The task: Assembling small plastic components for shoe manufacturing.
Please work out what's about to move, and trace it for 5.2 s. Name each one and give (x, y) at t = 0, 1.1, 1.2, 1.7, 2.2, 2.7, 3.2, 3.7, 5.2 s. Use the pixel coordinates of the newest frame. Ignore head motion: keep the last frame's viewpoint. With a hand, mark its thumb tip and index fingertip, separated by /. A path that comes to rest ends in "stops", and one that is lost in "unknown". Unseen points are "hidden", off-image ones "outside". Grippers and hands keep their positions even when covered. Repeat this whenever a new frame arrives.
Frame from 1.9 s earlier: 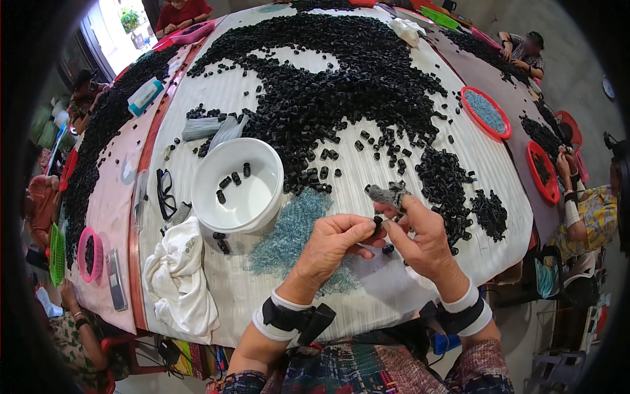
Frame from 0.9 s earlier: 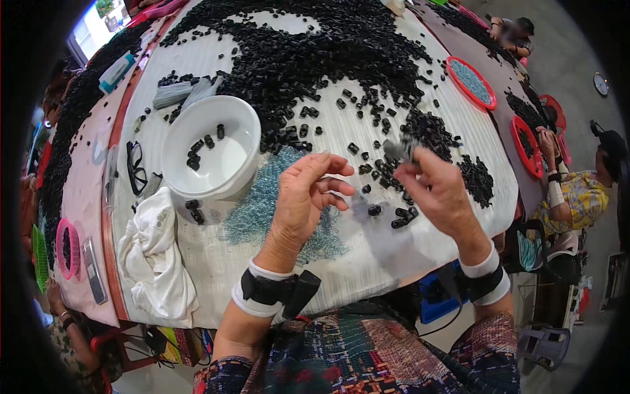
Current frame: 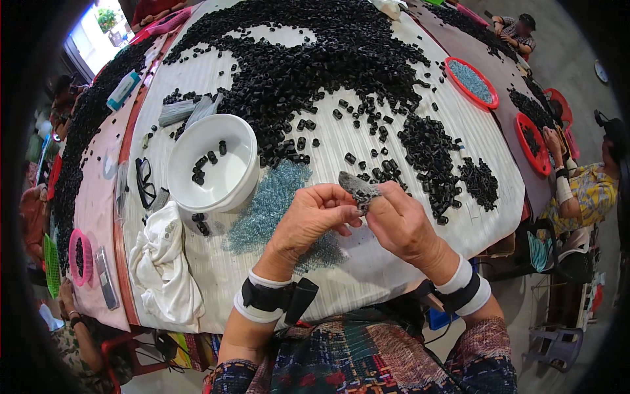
small black plastic cap: hidden (343, 182) (346, 187) (356, 193) (355, 193) (354, 193) (353, 192) (356, 190) (344, 178)
left hand: (357, 209)/(356, 205) (338, 189)/(340, 178) (342, 194)/(341, 182) (355, 203)/(352, 190) (354, 205)/(345, 199) (353, 203)/(346, 193) (356, 199)/(356, 190) (352, 198)/(355, 189) (341, 184)/(342, 177)
right hand: (373, 213)/(367, 199) (367, 210)/(361, 200) (376, 206)/(371, 195) (375, 197)/(373, 181) (366, 200)/(358, 187) (368, 196)/(358, 182) (374, 189)/(366, 173) (381, 186)/(377, 158) (372, 210)/(365, 201)

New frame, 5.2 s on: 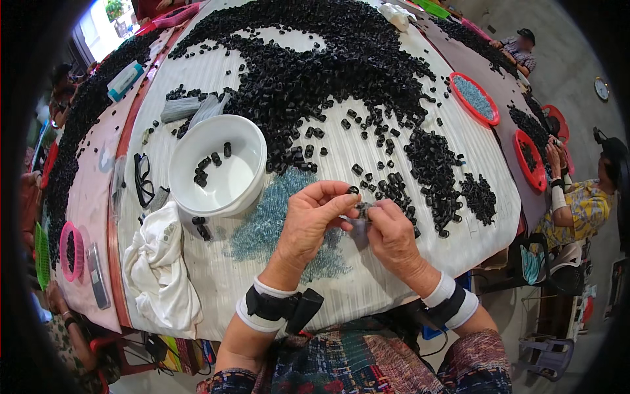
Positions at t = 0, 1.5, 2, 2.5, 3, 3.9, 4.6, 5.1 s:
small black plastic cap: (353, 190) (359, 200) (355, 198) hidden hidden (262, 180) (198, 195) (198, 195)
small black plastic cap: (357, 169) (357, 169) (357, 169) (357, 169) (357, 169) (357, 169) (357, 169) (342, 183)
left hand: (349, 196)/(349, 189) (356, 205)/(356, 200) (350, 202)/(352, 201) (350, 207)/(354, 210) (355, 207)/(358, 211) (346, 202)/(355, 196) (313, 178)/(324, 180) (332, 185)/(334, 184)
right hand: (375, 222)/(370, 214) (372, 200)/(376, 193) (357, 218)/(370, 194) (353, 220)/(364, 205) (363, 214)/(372, 208) (272, 186)/(279, 157) (382, 175)/(382, 165) (348, 191)/(346, 169)

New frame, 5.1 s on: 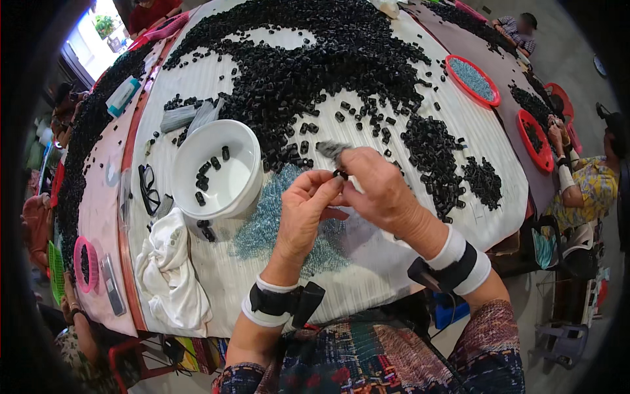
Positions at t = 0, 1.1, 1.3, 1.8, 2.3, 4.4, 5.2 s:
small black plastic cap: (340, 175) (322, 168) (321, 168) (348, 186) (353, 190) (347, 184) (351, 184)
left hand: (329, 178)/(332, 177) (318, 172)/(320, 167) (319, 172)/(320, 167) (346, 190)/(344, 181) (355, 196)/(352, 188) (347, 191)/(344, 183) (349, 190)/(349, 186)
right hand: (345, 183)/(341, 161) (368, 214)/(365, 205) (355, 215)/(350, 209) (378, 187)/(376, 176) (372, 194)/(365, 186) (374, 175)/(370, 166) (363, 181)/(365, 173)

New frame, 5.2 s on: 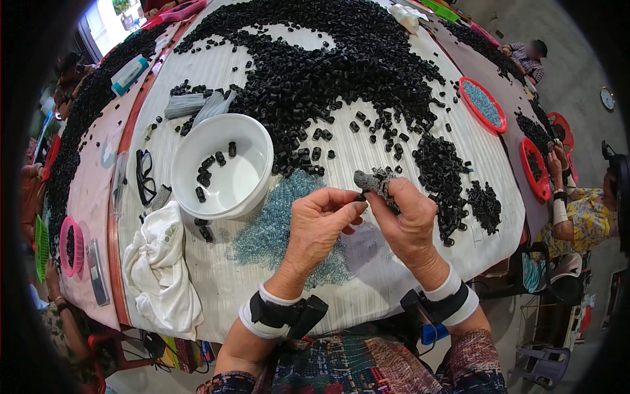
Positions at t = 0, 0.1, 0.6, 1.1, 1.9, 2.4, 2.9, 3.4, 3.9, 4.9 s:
small black plastic cap: (361, 197) (360, 198) (363, 202) hidden hidden (372, 195) (307, 178) hidden hidden hidden
small black plastic cap: hidden hidden hidden hidden hidden hidden hidden (407, 238) (403, 231) (357, 195)
left hand: (360, 203)/(359, 199) (360, 203)/(359, 199) (359, 205)/(358, 201) (356, 206)/(358, 207) (362, 212)/(363, 214) (366, 205)/(372, 208) (340, 194)/(366, 202) (346, 194)/(363, 197) (364, 215)/(367, 213) (354, 201)/(357, 191)
right hand: (374, 195)/(378, 188) (374, 195)/(380, 188) (376, 205)/(374, 194) (355, 224)/(368, 203) (363, 222)/(376, 217) (369, 206)/(370, 186) (319, 174)/(311, 157) (413, 198)/(418, 195) (411, 232)/(406, 223) (385, 235)/(383, 226)

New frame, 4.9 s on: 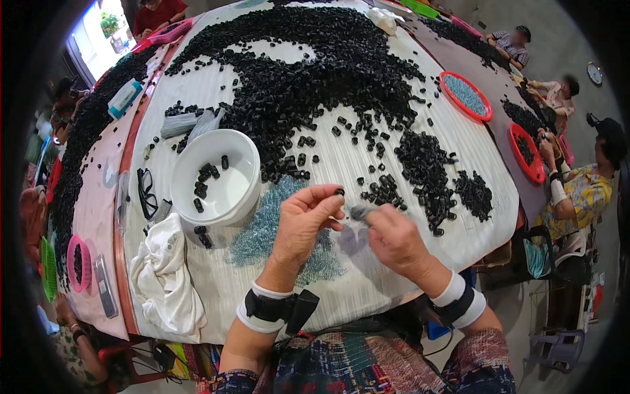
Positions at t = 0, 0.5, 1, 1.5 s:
small black plastic cap: (340, 192) (352, 203) (351, 201) (335, 187)
left hand: (337, 199)/(340, 189) (350, 209)/(349, 201) (351, 209)/(349, 201) (334, 195)/(333, 186)
right hand: (372, 229)/(368, 220) (360, 198)/(360, 184) (366, 202)/(364, 188) (381, 184)/(382, 181)

